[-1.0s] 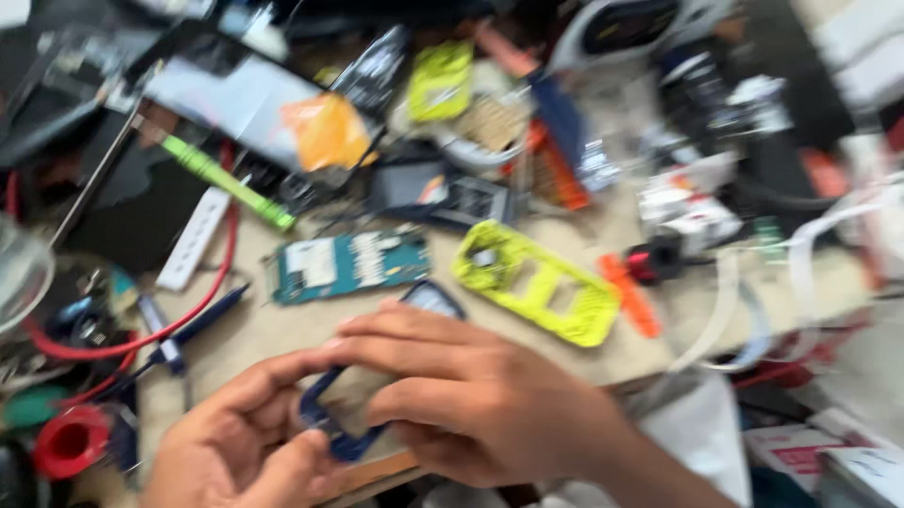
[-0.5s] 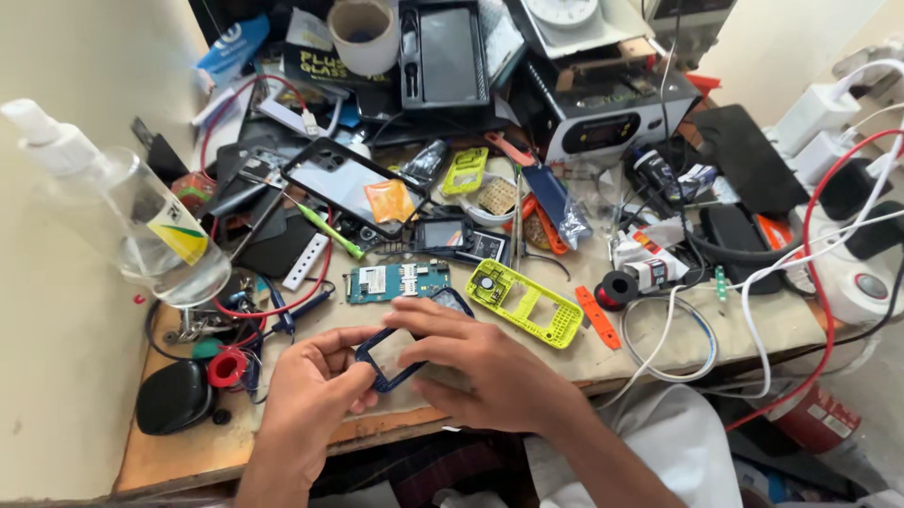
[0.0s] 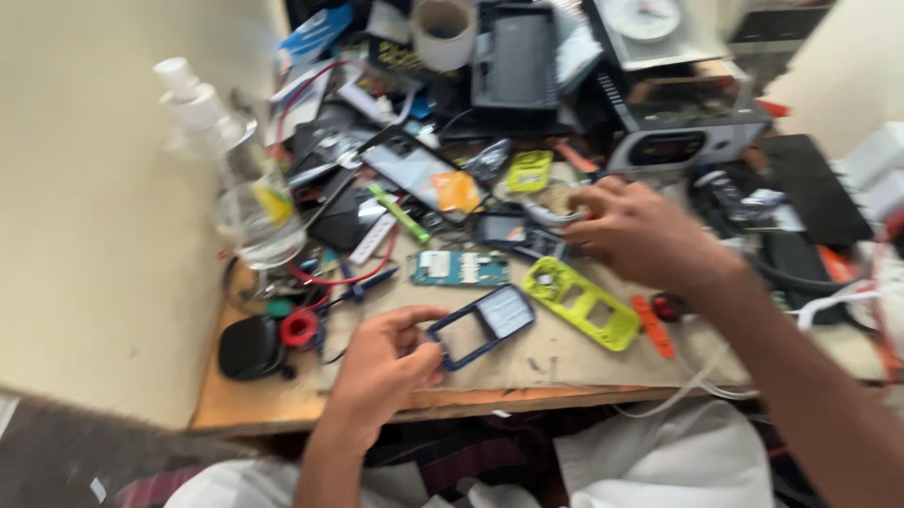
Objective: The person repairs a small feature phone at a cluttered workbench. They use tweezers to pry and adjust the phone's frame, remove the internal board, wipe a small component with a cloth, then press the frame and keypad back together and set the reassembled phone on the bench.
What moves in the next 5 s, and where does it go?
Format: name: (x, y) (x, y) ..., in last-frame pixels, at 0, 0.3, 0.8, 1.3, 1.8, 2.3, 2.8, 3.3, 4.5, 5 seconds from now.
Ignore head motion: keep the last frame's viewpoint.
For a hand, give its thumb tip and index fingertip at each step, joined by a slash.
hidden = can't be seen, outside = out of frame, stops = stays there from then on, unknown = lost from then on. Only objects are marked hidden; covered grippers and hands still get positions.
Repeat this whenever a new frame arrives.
dark blue phone frame with keypad: (480, 326) (480, 316) (477, 308) (472, 303) (472, 298) (472, 300) (472, 303) (468, 313) (491, 337) (489, 341)
metal tweezers: (554, 280) (542, 318) (520, 392) (506, 390) (515, 386) (490, 380) (481, 382) (624, 266) (631, 232) (640, 241)
left hand: (438, 350)/(450, 319) (437, 338)/(451, 309) (438, 336)/(447, 305) (437, 338)/(443, 301) (436, 334)/(441, 300) (436, 337)/(441, 302) (432, 339)/(439, 304) (430, 336)/(437, 303) (449, 337)/(461, 317) (443, 339)/(458, 320)
right hand: (595, 256)/(567, 237) (599, 208)/(596, 183) (494, 389)/(502, 366) (487, 387)/(496, 366) (488, 381)/(497, 358) (473, 375)/(480, 354) (466, 380)/(476, 357) (614, 279)/(615, 251) (625, 248)/(626, 236) (646, 314)/(644, 280)

